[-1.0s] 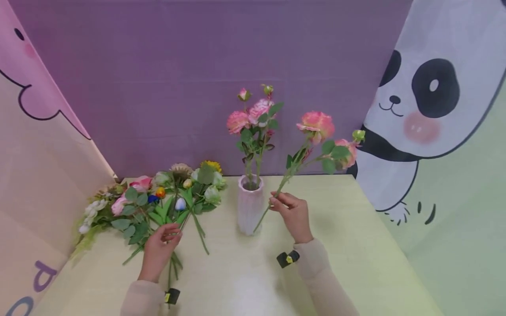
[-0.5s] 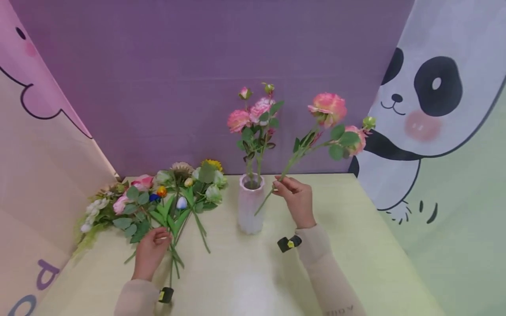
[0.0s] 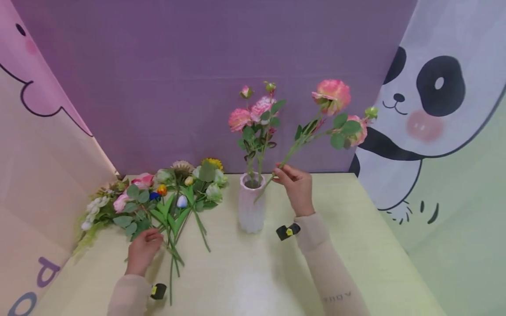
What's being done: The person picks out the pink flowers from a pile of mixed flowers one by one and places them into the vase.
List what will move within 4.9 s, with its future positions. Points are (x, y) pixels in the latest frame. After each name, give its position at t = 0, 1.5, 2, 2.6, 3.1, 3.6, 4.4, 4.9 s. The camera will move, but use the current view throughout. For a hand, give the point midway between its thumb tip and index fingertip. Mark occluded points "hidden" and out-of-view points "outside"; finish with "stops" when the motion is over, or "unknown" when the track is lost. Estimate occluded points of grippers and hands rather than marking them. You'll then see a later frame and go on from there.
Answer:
coral-pink peony stem: (320, 125) (322, 115) (316, 120) (301, 128) (293, 130) (287, 128) stops
right hand: (276, 167) (276, 154) (273, 160) (267, 170) (263, 175) (262, 178) (264, 175) (272, 178)

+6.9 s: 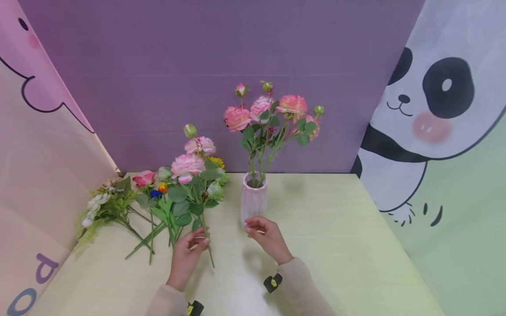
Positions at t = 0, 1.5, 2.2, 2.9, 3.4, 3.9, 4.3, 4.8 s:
light pink peony stem: (192, 186) (253, 181) (269, 175) (307, 154) (327, 141) (338, 133) (339, 122) (330, 119)
left hand: (209, 235) (243, 232) (242, 231) (220, 229) (214, 230) (201, 233) (195, 234) (193, 234)
right hand: (247, 226) (243, 225) (252, 219) (275, 197) (289, 179) (294, 168) (294, 158) (290, 158)

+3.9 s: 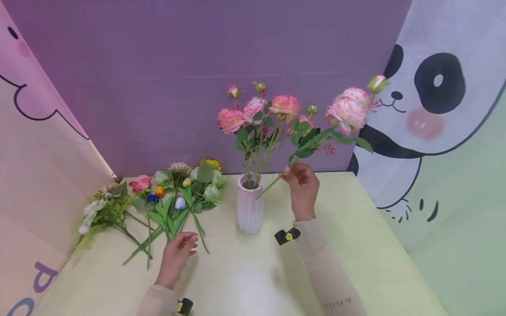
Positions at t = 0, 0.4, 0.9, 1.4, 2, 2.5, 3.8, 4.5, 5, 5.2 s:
light pink peony stem: (330, 132) (330, 121) (322, 118) (305, 130) (300, 133) (296, 139) (289, 143) (274, 157) stops
left hand: (198, 235) (192, 237) (190, 237) (189, 239) (189, 239) (185, 238) (149, 231) stops
right hand: (288, 168) (287, 158) (283, 158) (274, 166) (270, 169) (269, 174) (264, 176) (266, 185) (271, 191) (271, 194)

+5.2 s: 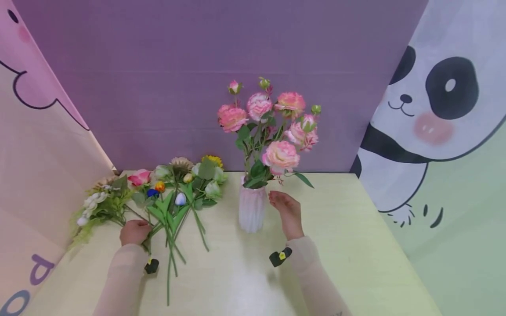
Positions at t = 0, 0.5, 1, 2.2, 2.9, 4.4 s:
pink rose: (145, 198) (144, 199) (152, 184) (202, 166) (237, 167) (256, 144)
left hand: (150, 226) (153, 225) (163, 220) (211, 222) (239, 228) (245, 210)
right hand: (273, 195) (272, 205) (268, 212) (242, 232) (236, 235) (255, 210)

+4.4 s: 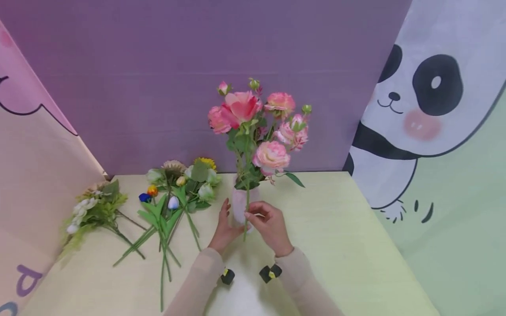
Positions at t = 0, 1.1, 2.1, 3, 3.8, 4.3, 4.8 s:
pink rose: (246, 145) (238, 131) (243, 89) (260, 82) (230, 119) (202, 137) (187, 161)
left hand: (238, 211) (247, 204) stops
right hand: (247, 212) (249, 195) (253, 160) (256, 157) (251, 177) (246, 181) (243, 183)

